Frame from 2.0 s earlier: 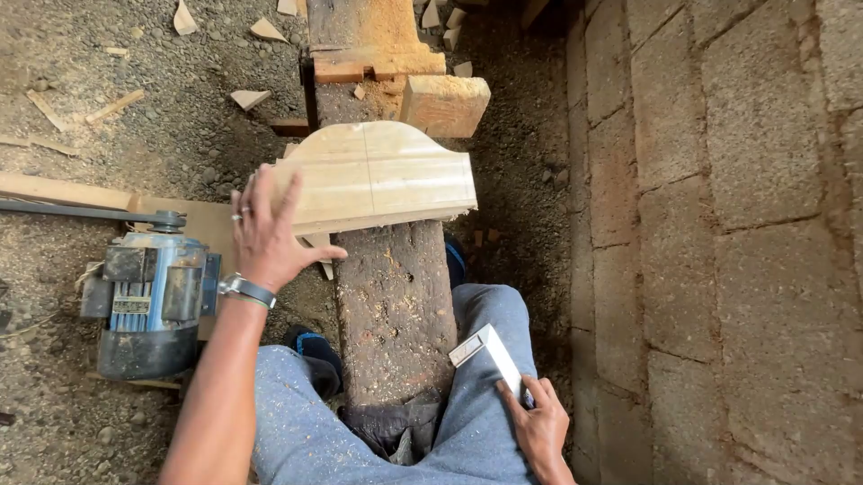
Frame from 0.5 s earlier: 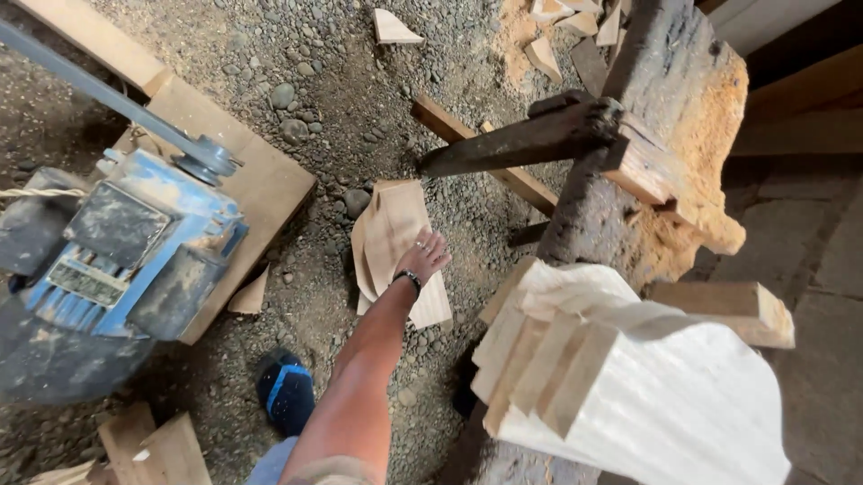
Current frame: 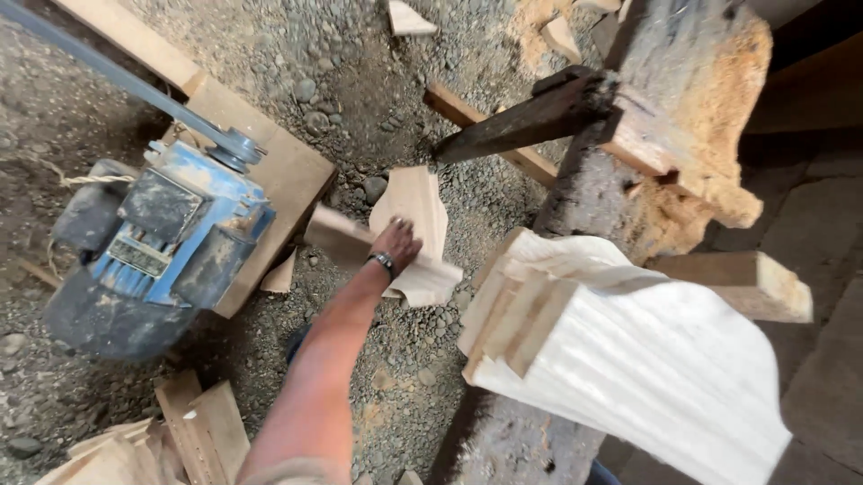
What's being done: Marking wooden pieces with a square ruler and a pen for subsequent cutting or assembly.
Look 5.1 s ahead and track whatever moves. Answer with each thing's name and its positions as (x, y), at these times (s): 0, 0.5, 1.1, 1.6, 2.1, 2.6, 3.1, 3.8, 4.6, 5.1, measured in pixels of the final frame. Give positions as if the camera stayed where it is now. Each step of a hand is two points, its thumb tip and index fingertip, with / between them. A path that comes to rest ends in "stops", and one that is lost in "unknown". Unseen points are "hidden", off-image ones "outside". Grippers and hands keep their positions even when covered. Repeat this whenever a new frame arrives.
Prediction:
curved-edge wooden board: (378, 252) (290, 422) outside outside outside outside outside outside outside outside
left hand: (405, 252)/(407, 251) (327, 402)/(343, 389) outside outside outside outside outside outside outside outside

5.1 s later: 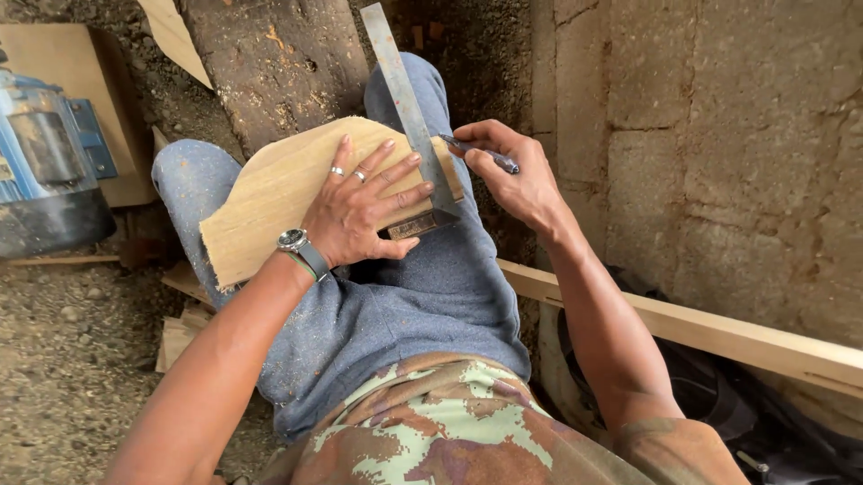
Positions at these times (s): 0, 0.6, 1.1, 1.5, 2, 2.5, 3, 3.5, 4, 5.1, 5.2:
metal try square: (411, 124) (411, 123) (409, 119) (414, 127) (503, 151) (425, 132) (415, 137) (411, 131) (407, 123) (415, 112) (417, 112)
dark blue pen: (483, 154) (473, 166) (557, 231) (476, 224) (566, 281) (515, 257) (518, 274) (511, 265) (512, 262) (543, 272) (555, 275)
curved-edge wooden board: (321, 199) (320, 198) (325, 198) (331, 201) (362, 208) (383, 257) (381, 265) (372, 252) stops
left hand: (415, 246)/(435, 188) (417, 246)/(436, 186) (412, 247)/(432, 193) (419, 231)/(418, 174) (374, 191)/(326, 172) (465, 280)/(456, 213) (448, 277)/(476, 246) (447, 277)/(475, 239) (453, 273)/(477, 233) (446, 267)/(474, 232) (443, 263)/(476, 230)
right hand: (466, 157)/(452, 134) (459, 170)/(446, 156) (518, 207)/(520, 243) (448, 214)/(438, 223) (532, 261)/(515, 269) (486, 244)/(470, 265) (481, 250)/(482, 261) (474, 247)/(477, 258) (475, 244)/(478, 256) (531, 242)/(503, 237) (571, 253)/(535, 250)

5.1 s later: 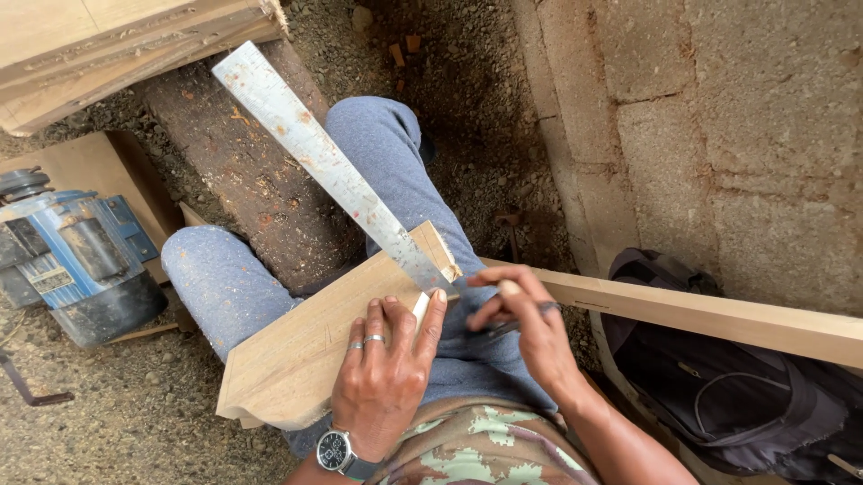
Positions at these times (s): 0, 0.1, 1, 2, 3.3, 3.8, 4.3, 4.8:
metal try square: (348, 186) (350, 185) (353, 184) (348, 181) (505, 198) (332, 191) (353, 156) (357, 160)
dark blue pen: (523, 317) (532, 323) (536, 335) (552, 333) (581, 337) (457, 286) (446, 255) (447, 256)
curved-edge wooden board: (330, 334) (326, 334) (328, 338) (328, 336) (280, 311) (341, 279) (338, 268) (337, 263)
left hand: (412, 336)/(437, 292) (409, 332)/(438, 291) (415, 330)/(439, 291) (429, 325)/(435, 292) (248, 429)/(202, 363) (337, 326)/(303, 276) (381, 281)/(387, 236) (379, 278)/(385, 235)
right hand: (503, 288)/(477, 282) (542, 300)/(510, 294) (542, 310)/(503, 317) (522, 306)/(506, 317) (541, 320)/(529, 324) (423, 279)/(415, 293) (404, 251)/(403, 256) (406, 250)/(400, 262)

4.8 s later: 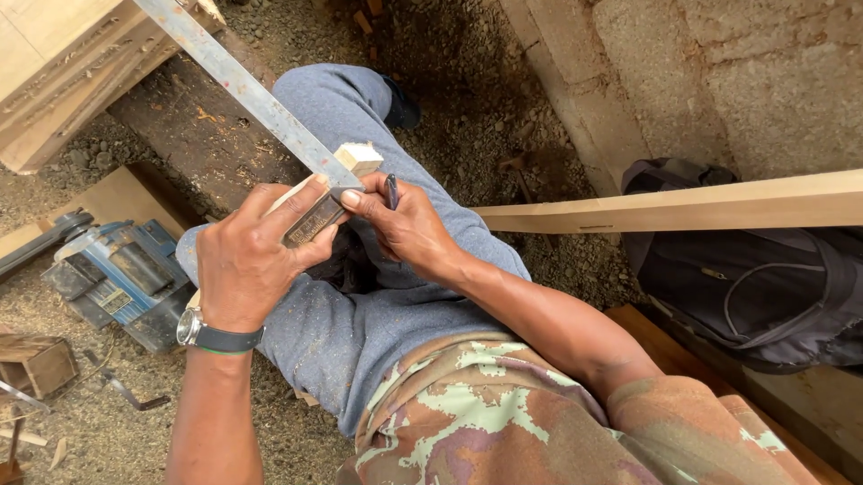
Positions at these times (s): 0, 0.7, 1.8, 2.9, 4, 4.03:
metal try square: (272, 115) (268, 134) (278, 142) (281, 137) (466, 187) (445, 193)
dark blue pen: (391, 193) (427, 155) (380, 176) (390, 180) (577, 300) (573, 311)
curved-edge wooden board: (283, 218) (244, 264) (227, 279) (252, 266) (274, 294) (274, 294)
left hand: (332, 227)/(321, 183) (335, 236)/(319, 192) (339, 239)/(316, 196) (339, 242)/(318, 190) (439, 304)/(447, 276) (434, 310)/(449, 280)
right hand: (345, 194)/(347, 208) (424, 138)/(390, 137) (345, 185)/(335, 171) (364, 206)/(375, 211) (521, 267)/(530, 268) (515, 275)/(528, 275)

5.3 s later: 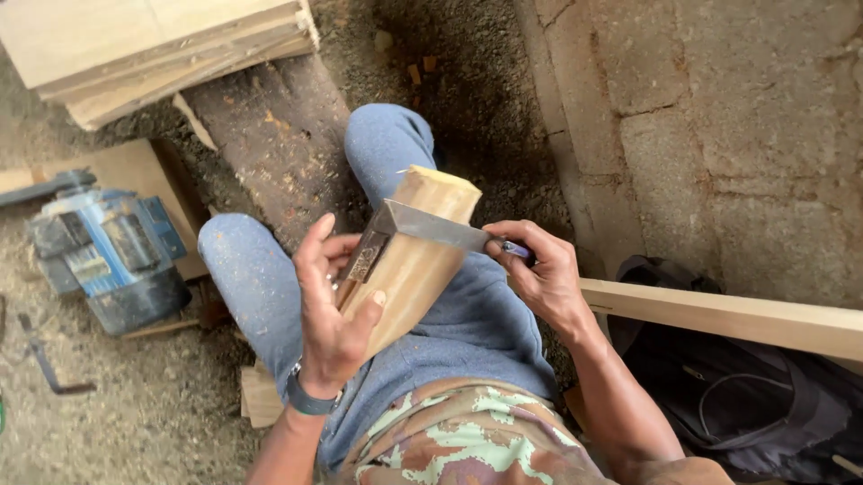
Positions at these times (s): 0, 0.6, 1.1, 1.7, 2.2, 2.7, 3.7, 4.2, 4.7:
metal try square: (431, 226) (440, 221) (446, 234) (442, 227) (436, 219) (437, 218) (441, 216) (407, 210) (407, 210)
dark blue pen: (515, 251) (527, 229) (518, 234) (515, 216) (514, 214) (512, 210) (600, 217) (500, 238) (507, 238)
curved-edge wooden board: (405, 269) (381, 296) (399, 290) (422, 276) (416, 274) (416, 274) (410, 277) stops
left hand: (378, 293)/(331, 222) (364, 281)/(355, 250) (394, 281)/(382, 278) (396, 274)/(382, 284) (390, 254)/(386, 250) (385, 258)/(377, 249) (379, 255)/(366, 243) stops
right hand: (488, 243)/(486, 228) (494, 228)/(498, 215) (489, 233)/(488, 230) (483, 218)/(484, 223) (478, 216)/(476, 216) (479, 208)/(477, 206) (588, 208)/(533, 204) (473, 235)/(462, 212) (481, 236)/(470, 216)

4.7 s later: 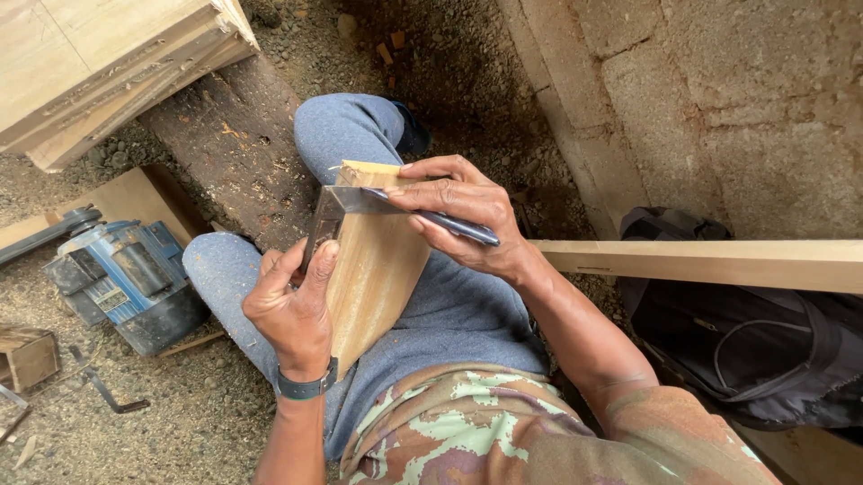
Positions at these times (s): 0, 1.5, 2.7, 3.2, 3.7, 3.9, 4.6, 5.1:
metal try square: (353, 201) (503, 148) hidden hidden (288, 167) (388, 162) (367, 257) (380, 235)
dark blue pen: (438, 218) (556, 189) hidden hidden hidden hidden (444, 283) (455, 250)
curved-edge wooden board: (367, 267) (165, 106) (73, 34) stops
curved-edge wooden board: (178, 148) (178, 148) (178, 148) (162, 140) outside outside (262, 356) (254, 215)
left hand: (330, 251)/(311, 238) (74, 75)/(80, 126) (252, 171)/(255, 192) (205, 126)/(212, 141) (12, 345)/outside (91, 462)/(68, 440) (357, 307)/(276, 252) (323, 232)/(281, 195)
right hand: (410, 220)/(394, 201) (531, 181)/(526, 198) unknown

